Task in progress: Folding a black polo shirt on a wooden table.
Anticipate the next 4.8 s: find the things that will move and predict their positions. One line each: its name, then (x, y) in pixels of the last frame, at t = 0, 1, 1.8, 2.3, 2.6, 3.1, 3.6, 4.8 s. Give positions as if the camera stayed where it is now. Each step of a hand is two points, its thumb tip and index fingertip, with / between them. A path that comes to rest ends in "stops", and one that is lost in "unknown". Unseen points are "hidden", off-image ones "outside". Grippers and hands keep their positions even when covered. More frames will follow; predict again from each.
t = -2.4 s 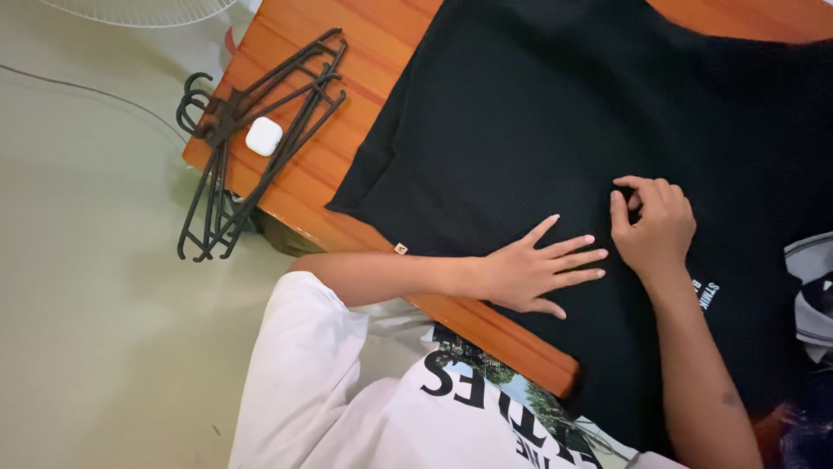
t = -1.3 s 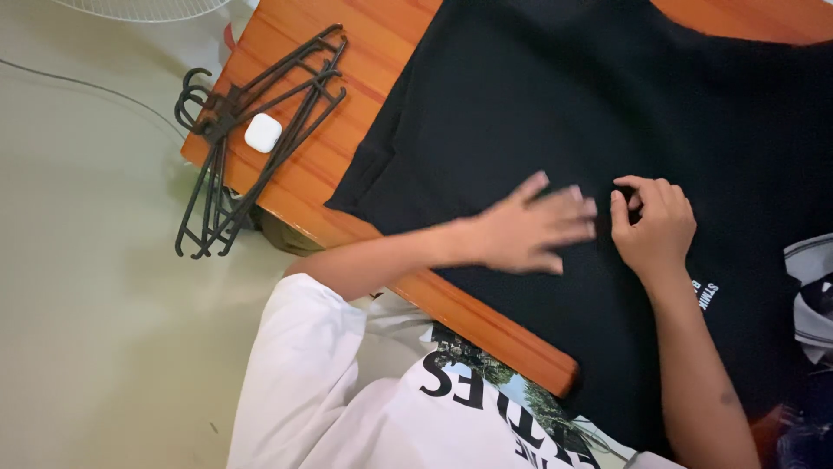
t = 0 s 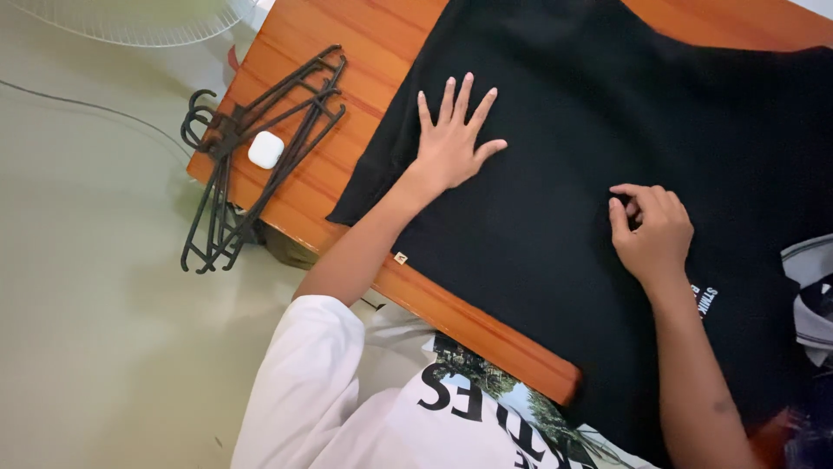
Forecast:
left hand: (503, 143)/(490, 92) (502, 143)/(486, 93) (524, 174)/(526, 125) (556, 259)/(573, 206) (561, 281)/(589, 240) (515, 157)/(494, 101) (556, 269)/(586, 231) (503, 138)/(498, 91)

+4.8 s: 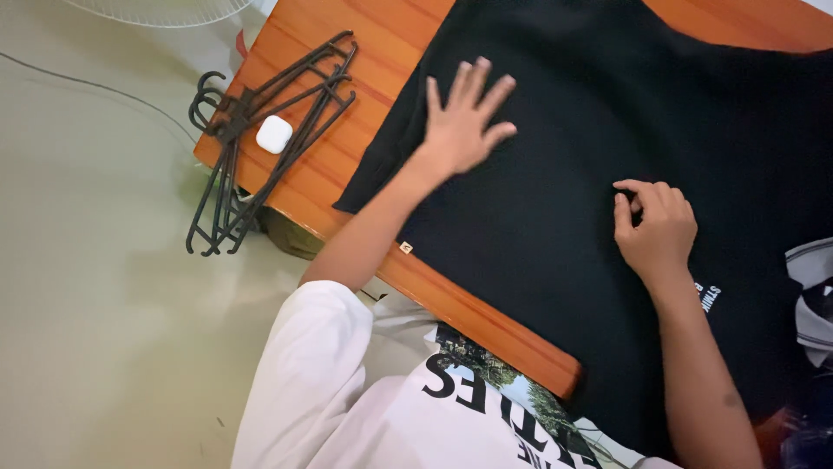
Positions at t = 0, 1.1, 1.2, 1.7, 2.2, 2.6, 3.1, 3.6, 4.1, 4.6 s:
left hand: (512, 130)/(508, 83) (510, 129)/(492, 77) (525, 148)/(506, 91) (567, 270)/(597, 229) (523, 147)/(505, 89) (567, 312)/(604, 275) (511, 135)/(496, 82) (565, 284)/(586, 245) (543, 249)/(568, 204) (533, 235)/(555, 192)
right hand: (627, 194)/(623, 185) (626, 195)/(624, 187) (626, 195)/(624, 186) (626, 196)/(624, 186) (625, 194)/(622, 185) (626, 195)/(624, 187) (622, 194)/(620, 186) (580, 220)/(584, 202) (659, 244)/(700, 215) (566, 273)/(598, 230)

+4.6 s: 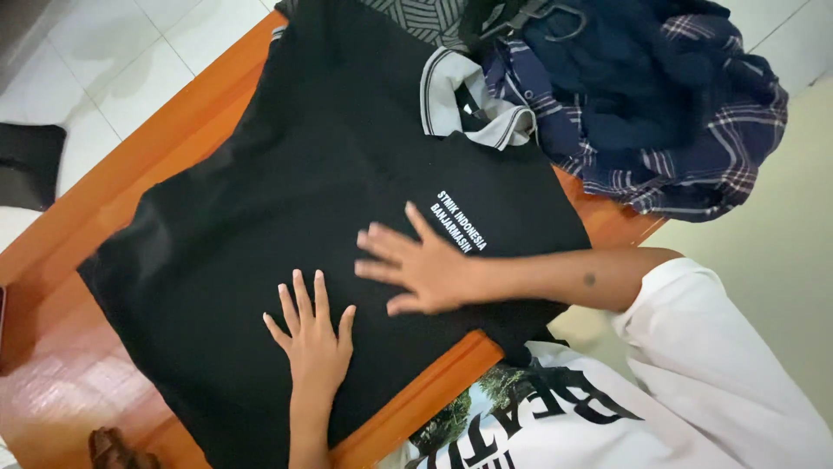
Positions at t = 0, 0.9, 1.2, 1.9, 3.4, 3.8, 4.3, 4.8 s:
right hand: (388, 304)/(360, 260) (399, 192)/(397, 134) (385, 300)/(359, 243) (385, 296)/(365, 237) (388, 316)/(360, 258) (394, 192)/(399, 131) (404, 220)/(389, 175) (527, 128)/(500, 91)

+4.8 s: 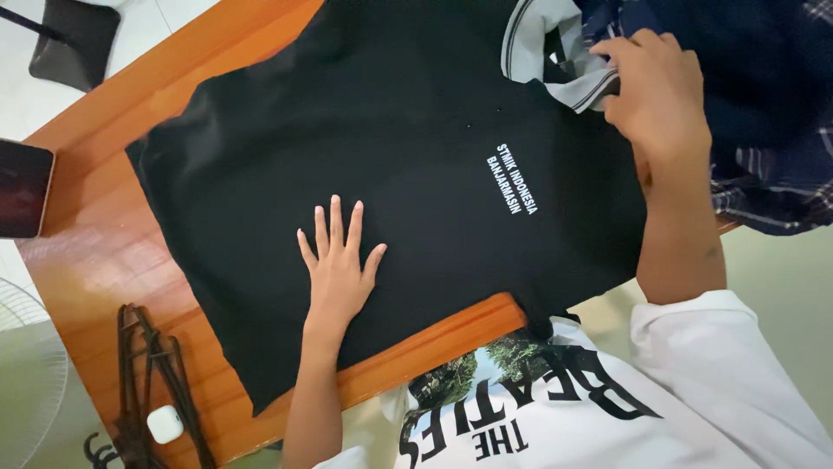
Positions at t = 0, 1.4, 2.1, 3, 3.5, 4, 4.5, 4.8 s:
right hand: (617, 96)/(600, 46) (564, 133)/(560, 110) (441, 189)/(435, 131) (456, 151)/(472, 86) (429, 236)/(418, 174) (422, 247)/(410, 183) (458, 151)/(474, 85) (424, 278)/(404, 215)

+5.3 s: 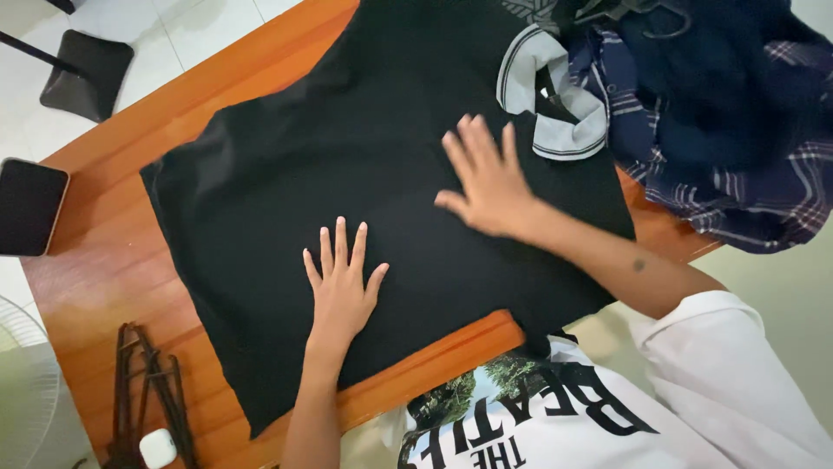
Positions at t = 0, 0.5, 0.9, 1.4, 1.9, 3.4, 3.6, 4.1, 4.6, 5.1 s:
left hand: (385, 264)/(363, 224) (385, 266)/(364, 226) (416, 274)/(391, 227) (295, 240)/(256, 217) (461, 290)/(440, 243) (315, 230)/(261, 215) (412, 256)/(373, 216) (320, 230)/(282, 206) (449, 272)/(419, 229) (295, 231)/(249, 216)
right hand: (437, 200)/(445, 140) (442, 187)/(450, 128) (421, 288)/(400, 237) (440, 236)/(423, 223) (446, 205)/(438, 202) (443, 229)/(436, 227) stops

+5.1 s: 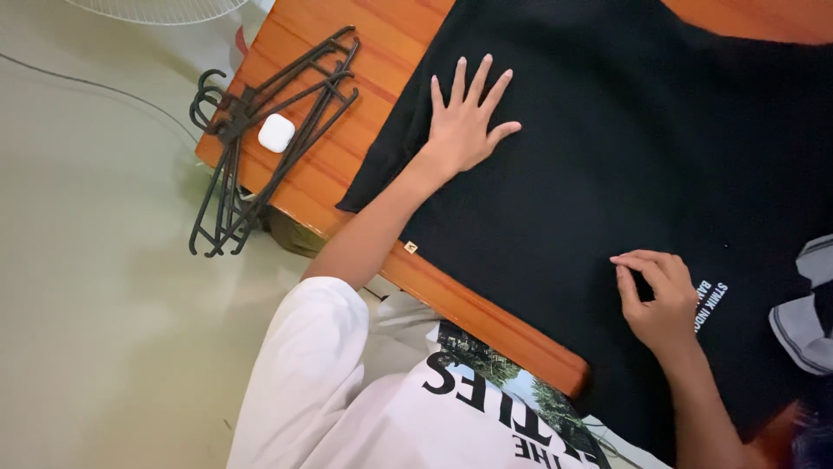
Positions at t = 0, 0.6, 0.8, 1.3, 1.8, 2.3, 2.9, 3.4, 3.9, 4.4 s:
left hand: (519, 128)/(510, 76) (569, 259)/(599, 219) (532, 142)/(530, 92) (570, 290)/(605, 266) (516, 119)/(506, 73) (571, 291)/(604, 262) (552, 187)/(549, 120) (548, 177)/(559, 131) (565, 238)/(582, 181) (520, 124)/(520, 77)

